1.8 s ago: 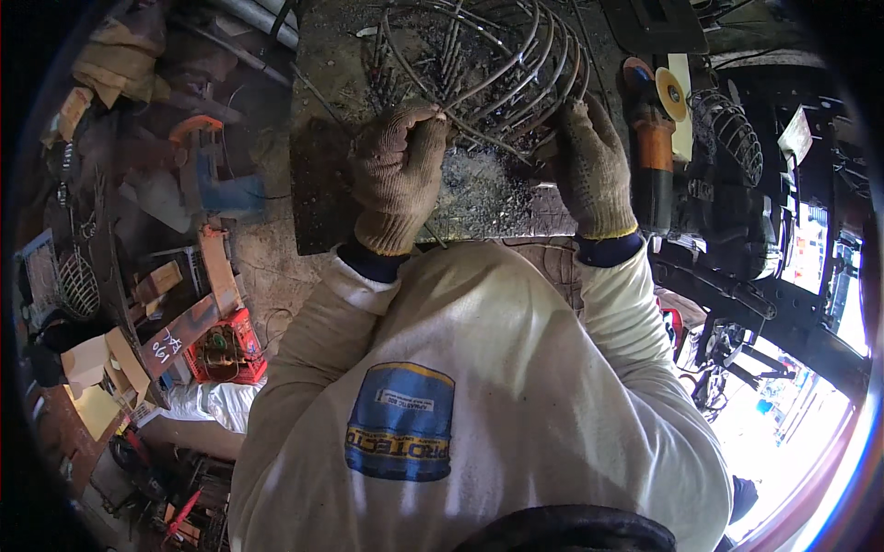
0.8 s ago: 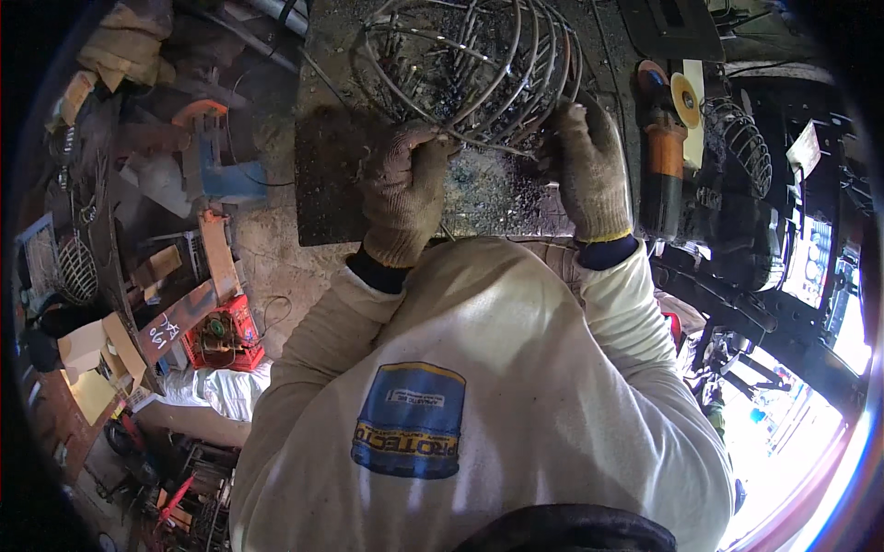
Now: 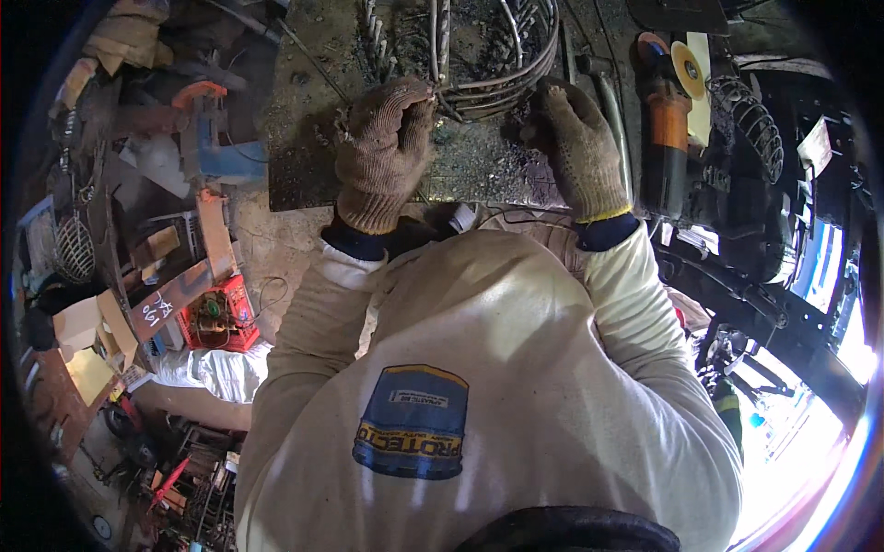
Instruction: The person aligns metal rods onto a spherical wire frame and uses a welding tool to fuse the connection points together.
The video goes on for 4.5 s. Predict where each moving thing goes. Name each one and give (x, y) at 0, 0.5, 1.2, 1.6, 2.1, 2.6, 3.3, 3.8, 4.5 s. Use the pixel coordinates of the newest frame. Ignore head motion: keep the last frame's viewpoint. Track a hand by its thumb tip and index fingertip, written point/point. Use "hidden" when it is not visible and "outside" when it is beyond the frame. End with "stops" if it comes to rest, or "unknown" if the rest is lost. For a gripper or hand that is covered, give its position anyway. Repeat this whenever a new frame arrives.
spherical wire frame: (467, 44) (476, 48) (475, 71) (475, 78) (474, 75) stops
right hand: (553, 95)/(537, 87) (564, 148)/(554, 134) (538, 194)/(534, 177) stops

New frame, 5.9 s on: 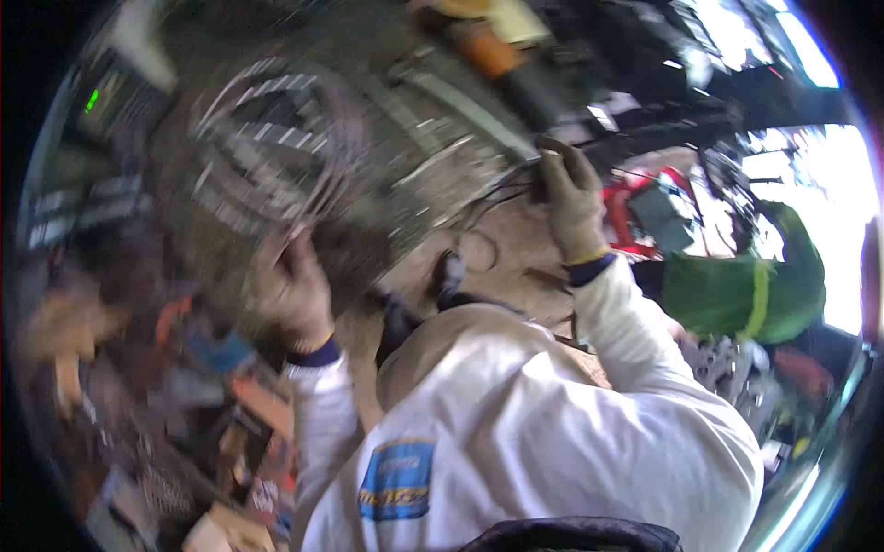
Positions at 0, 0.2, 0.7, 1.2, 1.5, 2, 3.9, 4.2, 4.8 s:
spherical wire frame: (279, 142) (290, 136) (276, 143) (293, 139) (292, 141) (298, 151) (302, 162) stops
welding electrode holder: hidden (701, 110) (699, 112) (698, 113) (736, 137) (675, 218) (400, 246) (408, 242) (423, 235)
left hand: (296, 225)/(293, 229) (300, 225)/(292, 225) (302, 227)/(293, 227) (316, 225)/(303, 226) (313, 223)/(298, 225) (313, 221)/(301, 219) (311, 222)/(297, 221) (283, 246)/(287, 238) (313, 220)/(295, 224)
right hand: (546, 153)/(537, 144) (634, 107)/(642, 106) (649, 98)/(649, 103) (679, 99)/(688, 117) (715, 139)/(708, 128) (636, 233)/(645, 198) (429, 287)/(424, 252) (431, 287)/(422, 257) (445, 282)/(432, 247)

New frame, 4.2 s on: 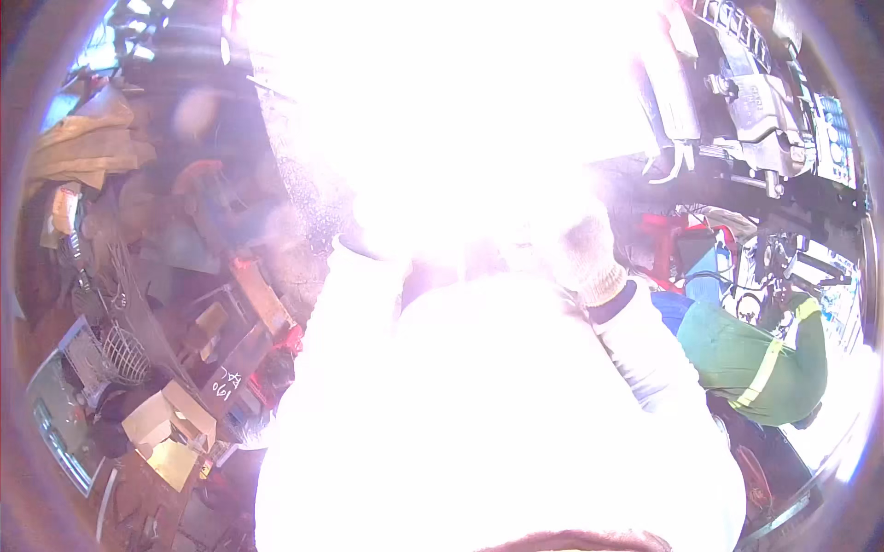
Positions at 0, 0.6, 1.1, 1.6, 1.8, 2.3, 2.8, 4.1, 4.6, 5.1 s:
welding electrode holder: (550, 166) (569, 167) (547, 169) (541, 166) (542, 167) (538, 169) (565, 164) (549, 168) (544, 168) (537, 168)
left hand: (384, 117)/(393, 110) (440, 102)/(422, 96) (438, 103)/(426, 92) (440, 101)/(426, 90) (442, 100)/(423, 92) (438, 101)/(422, 88) (433, 105)/(420, 97) (436, 104)/(429, 89) (437, 99)/(421, 93) (437, 100)/(423, 93)
right hand: (522, 226)/(527, 192) (545, 226)/(543, 187) (532, 229)/(536, 190) (528, 224)/(533, 191) (529, 223)/(535, 191) (527, 223)/(531, 193) (537, 217)/(534, 186) (531, 227)/(536, 191) stops

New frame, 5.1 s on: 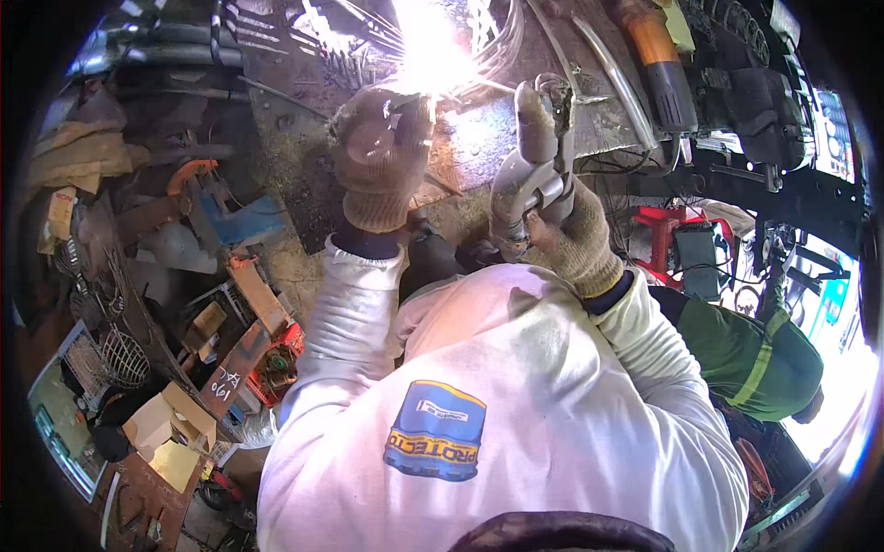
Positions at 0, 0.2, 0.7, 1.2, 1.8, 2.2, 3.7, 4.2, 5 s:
welding electrode holder: (533, 163) (532, 164) (571, 167) (545, 173) (530, 166) (524, 167) (528, 166) (521, 165) (562, 159)
left hand: (429, 95)/(414, 89) (429, 96)/(414, 87) (422, 102)/(411, 87) (379, 116)/(370, 98) (369, 194)/(369, 183) (398, 207)/(376, 202) (390, 211)/(370, 210) stops

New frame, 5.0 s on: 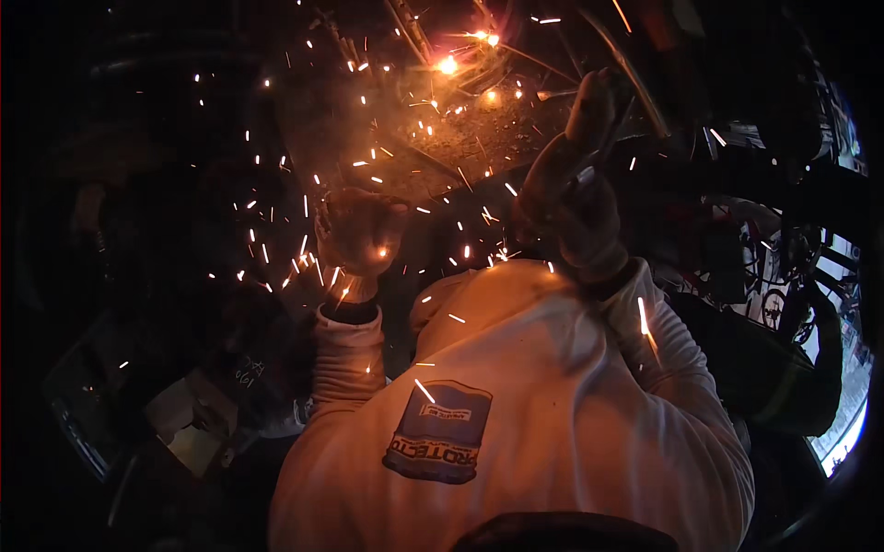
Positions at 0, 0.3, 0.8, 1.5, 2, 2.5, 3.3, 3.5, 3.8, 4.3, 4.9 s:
welding electrode holder: (570, 149) (560, 166) (548, 156) (497, 164) (494, 162) (490, 162) (508, 163) (506, 166) (495, 167) (480, 166) (474, 166)
left hand: (398, 202)/(381, 203) (348, 198)/(331, 192) (338, 161)/(312, 153) (352, 165)/(331, 145) (353, 165)/(330, 149) (355, 167)/(331, 147) (354, 166)/(334, 148) (334, 162)/(326, 148) (334, 163)/(327, 150) (332, 166)/(321, 149) (332, 165)/(319, 149)
right hand: (539, 203)/(536, 175) (548, 210)/(548, 176) (539, 211)/(531, 174) (472, 208)/(485, 178) (471, 206)/(485, 171) (467, 208)/(481, 171) (478, 205)/(487, 167) (472, 209)/(480, 174) (461, 207)/(463, 184) (452, 204)/(445, 183) (451, 198)/(438, 180)

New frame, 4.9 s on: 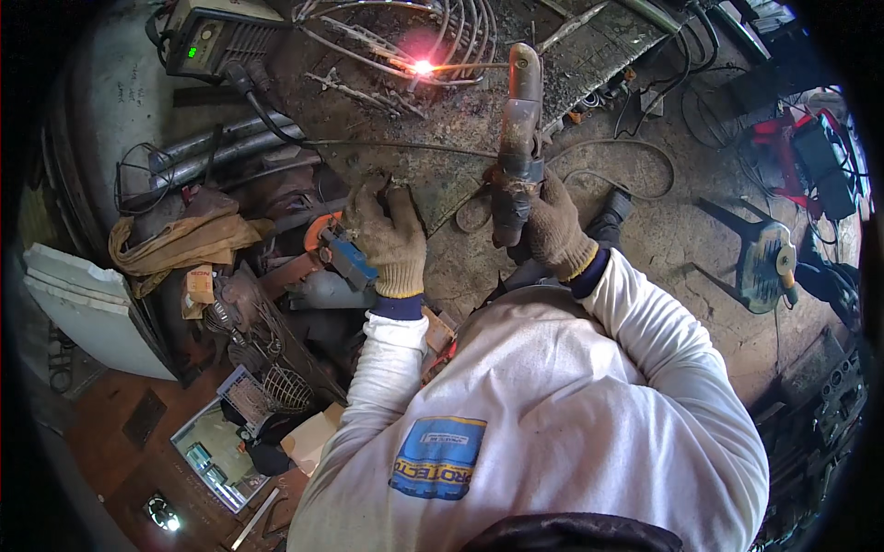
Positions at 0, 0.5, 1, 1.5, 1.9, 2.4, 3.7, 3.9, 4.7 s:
spherical wire frame: (401, 26) (401, 26) (401, 26) (401, 26) (401, 26) (401, 26) (430, 22) (435, 18) outside
welding electrode holder: (518, 144) (521, 145) (525, 147) (528, 146) (587, 142) (696, 134) (748, 151) (747, 168) (761, 198)
left hand: (394, 189)/(379, 180) (400, 186)/(385, 178) (396, 190)/(381, 175) (395, 190)/(382, 180) (399, 188)/(385, 180) (407, 183)/(392, 174) (342, 2)/outside outside unknown
right hand: (506, 181)/(493, 169) (519, 190)/(502, 177) (513, 190)/(501, 173) (511, 186)/(503, 171) (553, 180)/(559, 152) (660, 167)/(665, 135) (727, 174)/(721, 147) (721, 185)/(719, 159) (727, 217)/(733, 183)

